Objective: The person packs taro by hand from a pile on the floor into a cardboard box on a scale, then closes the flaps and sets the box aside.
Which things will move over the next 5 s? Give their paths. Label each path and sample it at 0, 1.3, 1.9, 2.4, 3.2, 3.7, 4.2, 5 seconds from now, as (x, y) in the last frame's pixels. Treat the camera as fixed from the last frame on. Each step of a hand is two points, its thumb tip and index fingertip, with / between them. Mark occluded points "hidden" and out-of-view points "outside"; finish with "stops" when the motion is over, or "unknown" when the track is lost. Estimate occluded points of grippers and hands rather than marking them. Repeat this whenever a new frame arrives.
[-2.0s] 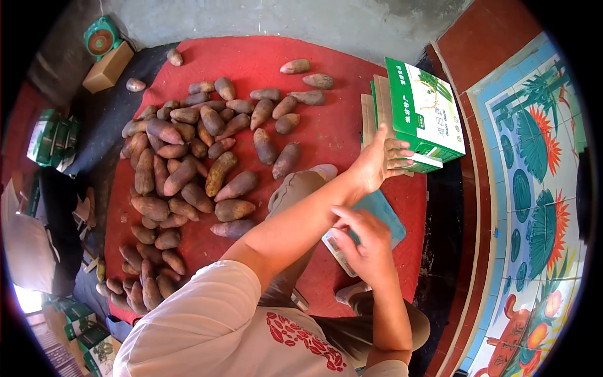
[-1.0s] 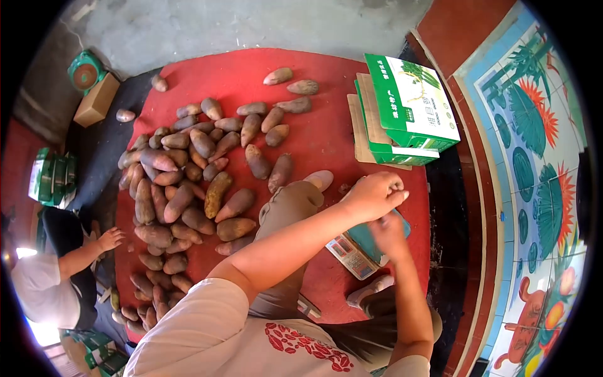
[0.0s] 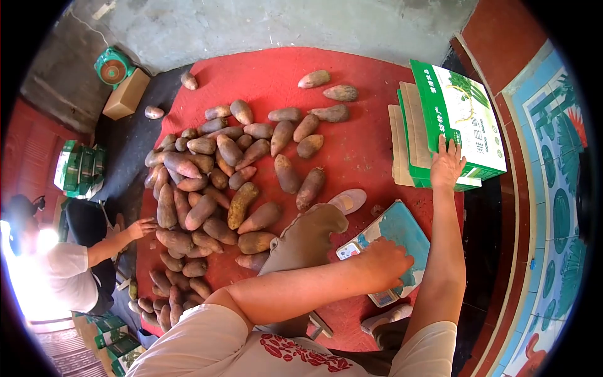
green and white cardboard box: (458, 120) (430, 285) (421, 311) (415, 303) (407, 288) (406, 272) (400, 257) (433, 290)
pinkish-brown long taro: (202, 211) (202, 211) (202, 211) (202, 211) (202, 211) (203, 208) (180, 204) (284, 212)
left hand: (394, 284)/(400, 264) (409, 272)/(409, 264) (421, 277)/(418, 270) (379, 225)/(379, 212) (229, 222)/(230, 217) (208, 215)/(191, 205) (204, 225)/(188, 209) (276, 212)/(277, 202)
right hand: (437, 156)/(443, 137) (483, 285)/(483, 277) (425, 305)/(434, 294) (428, 293)/(433, 288) (431, 288)/(437, 279) (432, 287)/(439, 277) (432, 287)/(437, 279) (434, 296)/(439, 286)

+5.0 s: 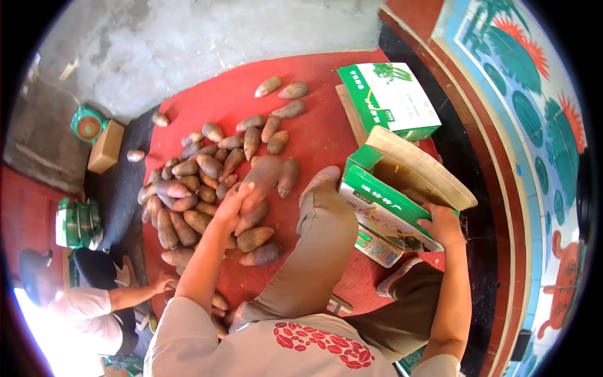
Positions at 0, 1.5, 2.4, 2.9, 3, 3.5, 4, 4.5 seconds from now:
green and white cardboard box: (400, 193) (415, 212) (408, 175) (399, 198) (398, 198) (394, 192) (395, 190) (402, 194)
left hand: (252, 182)/(254, 181) (368, 183)/(370, 172) (266, 239)/(263, 234) (254, 263)/(248, 252) (254, 261)/(246, 249) (278, 255)/(284, 242) (280, 266)/(281, 257) (270, 261)/(261, 239)
right hand: (421, 220)/(424, 210) (425, 223)/(422, 223) (436, 204)/(434, 203) (426, 229)/(428, 225) (426, 228)/(429, 223) (414, 222)/(416, 217) stops

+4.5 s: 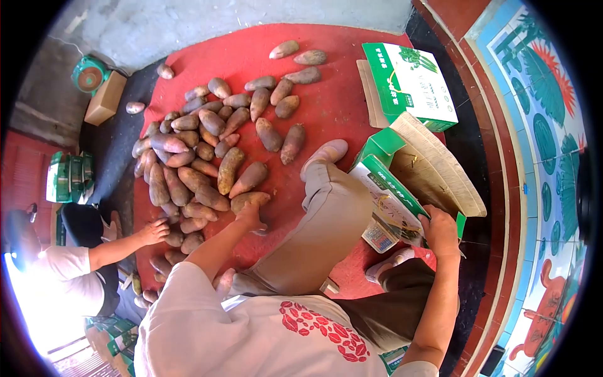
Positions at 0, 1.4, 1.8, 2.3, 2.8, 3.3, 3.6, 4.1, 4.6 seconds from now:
green and white cardboard box: (415, 184) (430, 198) (428, 191) (430, 186) (418, 182) (413, 184) (415, 182) (418, 183) (428, 193)
purple-gray taro: (256, 226) (437, 181) (428, 180) hidden hidden hidden hidden hidden hidden
pale pink taro: (225, 283) (225, 283) (225, 283) (225, 283) (225, 283) (226, 286) (228, 289) (223, 290) (257, 188)
left hand: (263, 229)/(256, 205) (437, 188)/(434, 151) (425, 194)/(425, 165) (391, 182)/(396, 171) (216, 281)/(216, 273) (228, 288)/(228, 270) (238, 287)/(236, 266) (237, 282)/(237, 269) (264, 196)/(255, 174)
right hand: (421, 217)/(424, 210) (428, 210)/(426, 209) (429, 209)/(427, 207) (430, 208)/(429, 207) (425, 206)/(428, 206) (425, 205)/(430, 199) (425, 205)/(430, 200) (425, 207)/(428, 205) (424, 214)/(423, 210)

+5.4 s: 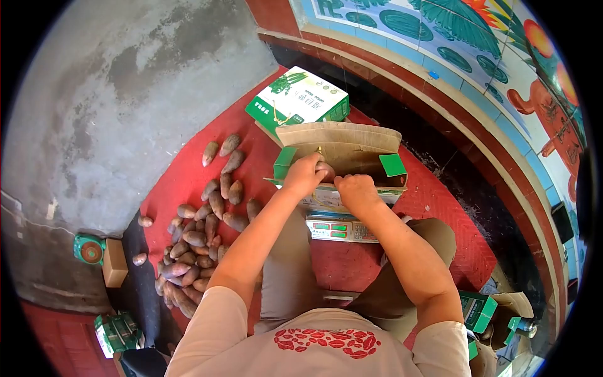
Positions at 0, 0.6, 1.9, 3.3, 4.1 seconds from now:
green and white cardboard box: (339, 168) (332, 168) (322, 164) (334, 168) (346, 169)
golden-brown plump taro: (254, 278) (254, 278) (264, 288) (259, 294) (258, 175)
left hand: (324, 173)/(320, 161) (249, 242)/(245, 238) (275, 280)/(269, 275) (268, 283)/(264, 281) (257, 196)/(241, 172)

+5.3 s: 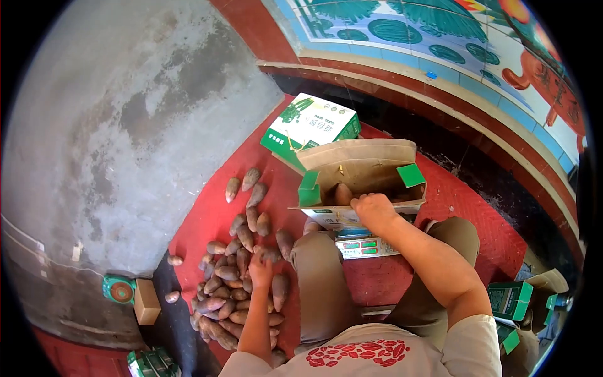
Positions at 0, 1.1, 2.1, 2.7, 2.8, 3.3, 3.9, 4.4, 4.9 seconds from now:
green and white cardboard box: (360, 185) (336, 186) (342, 181) (353, 185) (354, 186) (359, 185) (351, 186) (341, 192) (339, 194)
reddish tapered taro: (280, 290) (280, 285) (288, 292) (276, 292) (264, 282) (267, 195) (363, 181) hidden hidden
left hand: (270, 257)/(265, 252) (285, 294)/(274, 280) (297, 296)/(290, 279) (279, 293)/(260, 285) (268, 282)/(247, 275) (262, 205)/(234, 191) (365, 180)/(353, 164) (270, 240)/(264, 233) (272, 316)/(268, 315)
right hand: (361, 211)/(360, 208) (358, 207)/(357, 203) (358, 210)/(358, 205) (375, 209)/(371, 207) (375, 212)/(371, 210) (378, 204)/(375, 204) (377, 204)/(374, 205) (371, 200)/(370, 198) (372, 200)/(372, 196)

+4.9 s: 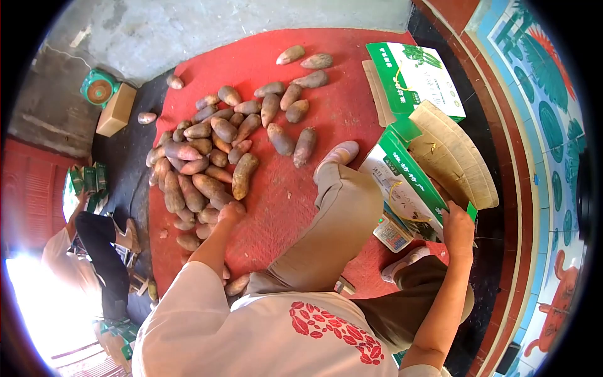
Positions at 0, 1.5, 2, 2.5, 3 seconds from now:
green and white cardboard box: (426, 174) (431, 169) (439, 178) (449, 186) (455, 192)
dark brown taro: (224, 202) (233, 217) (268, 167) (439, 144) hidden
left hand: (241, 209)/(237, 204) (239, 230)/(224, 211) (268, 182)/(255, 159) (431, 165)/(444, 120) (417, 156)/(426, 138)

